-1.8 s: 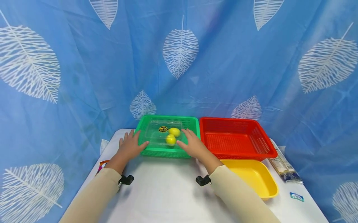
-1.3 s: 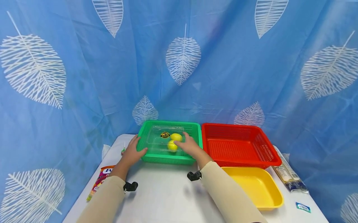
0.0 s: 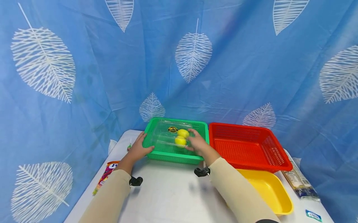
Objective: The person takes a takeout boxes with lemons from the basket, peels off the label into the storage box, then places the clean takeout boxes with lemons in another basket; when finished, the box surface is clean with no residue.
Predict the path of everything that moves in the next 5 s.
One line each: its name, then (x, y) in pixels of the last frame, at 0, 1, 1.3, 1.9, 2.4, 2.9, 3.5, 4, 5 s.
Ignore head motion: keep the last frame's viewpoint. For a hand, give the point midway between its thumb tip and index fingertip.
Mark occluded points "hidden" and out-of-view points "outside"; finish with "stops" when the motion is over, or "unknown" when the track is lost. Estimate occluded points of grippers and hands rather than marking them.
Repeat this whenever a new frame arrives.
clear plastic takeout box with lemons: (173, 133) (179, 145) (181, 153) (180, 181) (183, 189) (182, 182) (182, 179) stops
round black and yellow sticker label: (173, 129) (180, 138) (182, 148) (181, 172) (183, 183) (183, 176) stops
right hand: (189, 134) (203, 143) (206, 153) (206, 172) (207, 183) (204, 182) (203, 180) (203, 180) (188, 172)

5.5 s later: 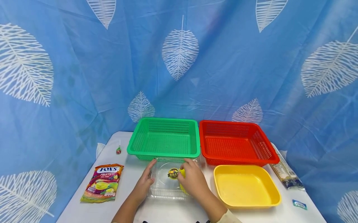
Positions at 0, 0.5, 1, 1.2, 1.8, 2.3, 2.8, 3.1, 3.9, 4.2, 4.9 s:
round black and yellow sticker label: (173, 173) (174, 173) (174, 174) (174, 174) (174, 174) (174, 173) (174, 173) (174, 174) (173, 174) (175, 173) (189, 162)
right hand: (181, 173) (182, 174) (182, 173) (183, 173) (182, 172) (182, 172) (181, 173) (181, 173) (181, 174) (182, 173) (197, 163)

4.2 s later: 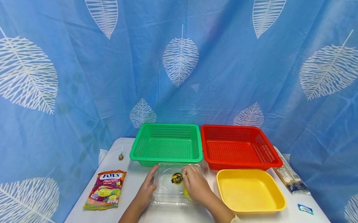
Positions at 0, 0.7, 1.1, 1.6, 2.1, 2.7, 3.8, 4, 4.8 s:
round black and yellow sticker label: (177, 178) (191, 167) (207, 171) (228, 178) (236, 189) stops
right hand: (185, 179) (199, 168) (215, 172) (237, 179) (244, 189) (243, 192) (267, 159) (270, 154) (268, 155)

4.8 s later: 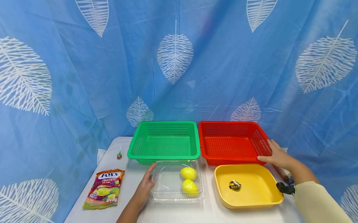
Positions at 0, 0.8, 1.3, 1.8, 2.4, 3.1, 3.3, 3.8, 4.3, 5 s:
clear plastic takeout box with lemons: (177, 181) (177, 181) (178, 181) (178, 185) (179, 186) (185, 162) (187, 153) (194, 135) (207, 131) (224, 134)
left hand: (155, 173) (157, 172) (158, 172) (159, 178) (160, 179) (164, 155) (165, 146) (177, 125) (193, 119) (215, 122)

